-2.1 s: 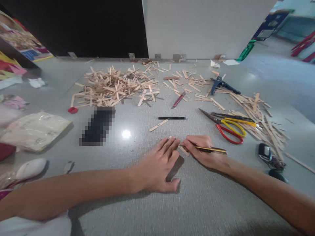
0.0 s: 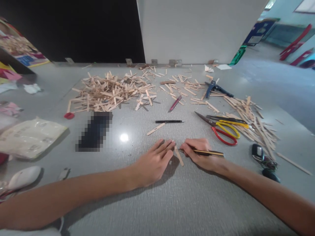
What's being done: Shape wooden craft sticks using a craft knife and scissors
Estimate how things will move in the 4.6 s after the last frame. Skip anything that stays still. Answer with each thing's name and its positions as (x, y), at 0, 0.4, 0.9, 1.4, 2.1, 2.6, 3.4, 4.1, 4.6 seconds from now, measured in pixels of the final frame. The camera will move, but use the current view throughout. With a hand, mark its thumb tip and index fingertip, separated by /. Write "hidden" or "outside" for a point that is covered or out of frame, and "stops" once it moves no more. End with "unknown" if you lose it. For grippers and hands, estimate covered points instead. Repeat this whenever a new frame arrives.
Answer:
left hand: (163, 159)/(178, 151) (164, 161)/(174, 153) (166, 161)/(176, 153) (165, 161)/(173, 154) (166, 161)/(175, 154) (166, 160)/(174, 154) (169, 165)/(175, 156) (172, 163)/(173, 153) (172, 165)/(175, 153)

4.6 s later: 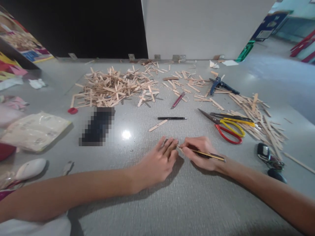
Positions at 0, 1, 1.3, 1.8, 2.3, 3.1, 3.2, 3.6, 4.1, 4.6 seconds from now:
yellow and black pencil: (203, 153) (203, 153) (205, 153) (208, 152) (215, 153) (217, 129) (215, 127) (205, 133) (209, 128) (205, 130)
wooden craft stick: (181, 149) (181, 148) (181, 149) (182, 147) (185, 138) (169, 139) (170, 137) (177, 142) (178, 142) (170, 153)
left hand: (174, 161)/(177, 150) (173, 159)/(175, 149) (173, 158)/(174, 149) (171, 160)/(175, 158) (168, 146)/(174, 133) (175, 142)/(175, 137) (174, 138)/(175, 141) (176, 145)/(173, 158) (175, 147)/(174, 159) (152, 127)/(154, 129)
right hand: (181, 145)/(191, 156) (183, 145)/(192, 157) (183, 144)/(191, 158) (191, 138)/(189, 157) (196, 142)/(189, 146) (207, 126)/(198, 136) (222, 117)/(197, 127) (195, 142)/(192, 133) (203, 137)/(199, 134) (202, 137)/(194, 138)

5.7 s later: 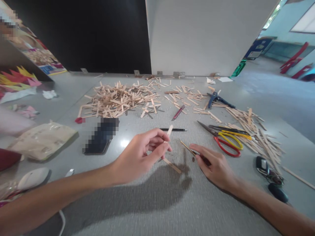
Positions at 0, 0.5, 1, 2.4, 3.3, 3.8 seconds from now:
yellow and black pencil: (194, 153) (184, 162) stops
wooden craft stick: (167, 136) (151, 133) (168, 148) (175, 155) (175, 143) (172, 144)
left hand: (170, 145)/(169, 145) (153, 126)/(154, 133) (174, 159)/(167, 160) (163, 162)/(178, 160) (172, 149)/(171, 161) (173, 152)/(172, 156)
right hand: (198, 154)/(188, 150) (226, 140)/(225, 146) (226, 144)/(226, 143) (206, 136)/(211, 135) stops

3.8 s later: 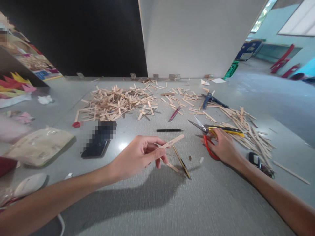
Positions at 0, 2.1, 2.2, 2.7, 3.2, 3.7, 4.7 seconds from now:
yellow and black pencil: (181, 161) (181, 161) (181, 161) (181, 161) (181, 161) (179, 154) (179, 159)
wooden craft stick: (169, 165) (170, 163) (169, 163) (167, 161) (169, 156) (165, 158) (168, 158)
wooden craft stick: (169, 144) (154, 139) stops
scissors with red and yellow handles: (209, 134) (212, 153) (212, 153) (211, 153) (212, 146) (220, 141) (220, 141)
left hand: (169, 151)/(169, 155) (161, 158)/(165, 164) (161, 159)/(163, 165) (156, 157)/(158, 163) (161, 160)/(160, 162) (159, 156)/(158, 163) (161, 158)/(158, 167)

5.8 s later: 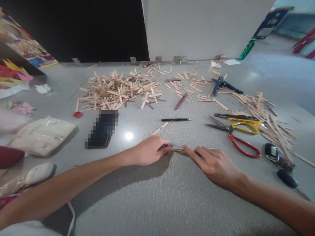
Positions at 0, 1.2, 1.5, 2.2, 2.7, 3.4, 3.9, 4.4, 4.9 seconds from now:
yellow and black pencil: (187, 151) (187, 151) (187, 151) (188, 152) (188, 152) (188, 152) (186, 147) (184, 144) (186, 144)
right hand: (200, 154)/(185, 147) (198, 153)/(182, 147) (198, 153)/(182, 147) (198, 154)/(184, 148) (197, 155)/(183, 148) (201, 155)/(186, 148) (193, 144)/(189, 148) (185, 142)/(186, 146) (187, 144)/(185, 146)

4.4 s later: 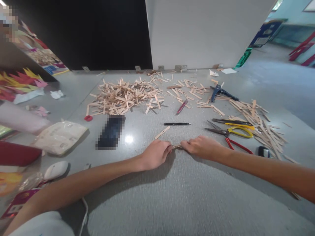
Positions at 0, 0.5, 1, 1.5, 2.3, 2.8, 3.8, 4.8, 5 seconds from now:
yellow and black pencil: (185, 146) (186, 146) (186, 146) (187, 147) (188, 139) (189, 142) (182, 147) (189, 145) (181, 149)
wooden craft stick: (175, 146) (175, 145) (175, 138) (171, 133) (171, 133) (172, 134) (169, 133) (175, 138) (171, 134)
left hand: (168, 147)/(168, 157) (171, 148)/(169, 155) (173, 141)/(170, 149) (179, 141)/(176, 125) (174, 142)/(174, 126) (174, 145)/(174, 126) (174, 143)/(172, 124) (175, 151)/(179, 130) (175, 144)/(174, 126)
right hand: (185, 144)/(187, 148) (187, 146)/(186, 148) (191, 140)/(186, 143) (184, 151)/(175, 148) (187, 138)/(192, 147) (184, 143)/(194, 152) (181, 143)/(186, 155) (184, 152)/(198, 157) (179, 148)/(186, 158)

